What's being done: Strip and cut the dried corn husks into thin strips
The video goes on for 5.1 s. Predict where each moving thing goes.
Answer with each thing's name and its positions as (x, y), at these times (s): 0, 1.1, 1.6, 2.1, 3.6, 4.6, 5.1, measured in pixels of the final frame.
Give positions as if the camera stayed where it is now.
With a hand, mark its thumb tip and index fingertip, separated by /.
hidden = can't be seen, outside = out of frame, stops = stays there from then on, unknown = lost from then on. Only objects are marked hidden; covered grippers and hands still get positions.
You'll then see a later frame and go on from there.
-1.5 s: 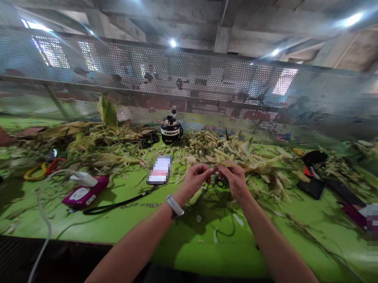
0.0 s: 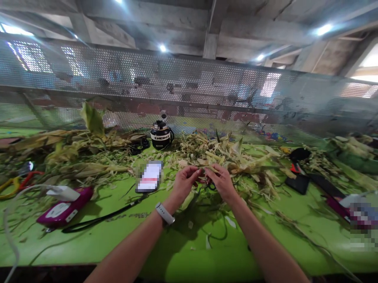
right hand: (204, 170)/(207, 175) (206, 171)/(206, 175) (199, 176)/(199, 178) (203, 174)/(204, 179) (207, 176)/(211, 182) (205, 171)/(204, 171) (207, 170)/(206, 168)

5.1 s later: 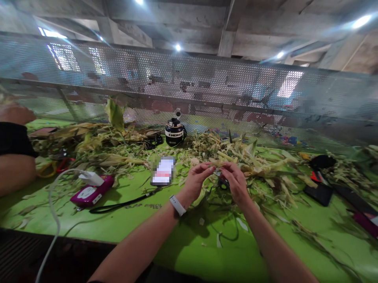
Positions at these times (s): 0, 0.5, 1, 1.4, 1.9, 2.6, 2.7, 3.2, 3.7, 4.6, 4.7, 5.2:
left hand: (215, 171)/(210, 172) (215, 171)/(211, 172) (217, 172)/(214, 171) (215, 170)/(213, 170) (219, 176)/(217, 175) (217, 172)/(212, 173) (217, 171)/(212, 172) (217, 172)/(214, 172) (218, 173)/(212, 173) (216, 171)/(213, 168) stops
right hand: (222, 170)/(220, 168) (216, 172)/(217, 176) (218, 173)/(219, 177) (217, 173)/(220, 179) (222, 175)/(225, 180) (219, 172)/(220, 175) (219, 172)/(219, 174) (219, 173)/(220, 175) (218, 173)/(219, 176) (217, 172)/(216, 170) stops

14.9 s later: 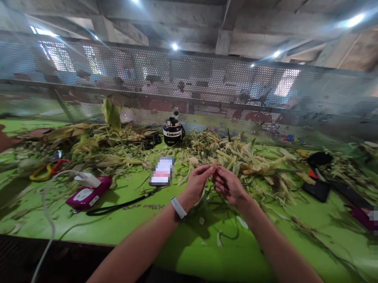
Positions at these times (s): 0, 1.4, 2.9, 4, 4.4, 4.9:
folded corn husk strip: (216, 167) (210, 164) (207, 162) (207, 161) (209, 164) (215, 169)
left hand: (216, 170)/(214, 168) (211, 164)/(209, 163) (209, 162)/(207, 163) (208, 161)/(207, 163) (211, 164)/(209, 165) (215, 171)/(213, 169)
right hand: (216, 169)/(218, 174) (229, 164)/(230, 167) (214, 184)/(220, 179) (227, 182)/(229, 181) (223, 176)/(225, 176) (215, 169)/(215, 176)

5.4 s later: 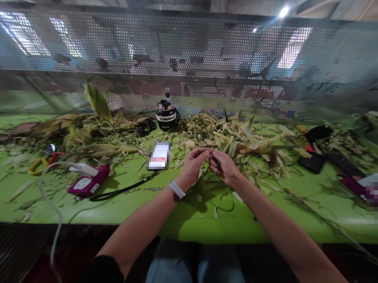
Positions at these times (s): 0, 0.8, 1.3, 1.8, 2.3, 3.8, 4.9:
folded corn husk strip: (210, 151) (215, 149) (218, 149) (214, 148) (213, 149) (213, 147) (213, 151)
pale corn husk strip: hidden hidden (203, 162) (202, 148) (202, 150) (206, 151) (207, 151)
left hand: (211, 152)/(208, 151) (203, 146)/(201, 144) (204, 163)/(201, 167) (209, 151)/(206, 154) (210, 152)/(209, 151) (214, 155)/(213, 151) (215, 156)/(210, 148)
right hand: (211, 150)/(212, 157) (216, 146)/(216, 153) (219, 145)/(218, 152) (215, 149)/(212, 151) (216, 149)/(215, 152) (214, 151)/(215, 157) (217, 151)/(216, 153)

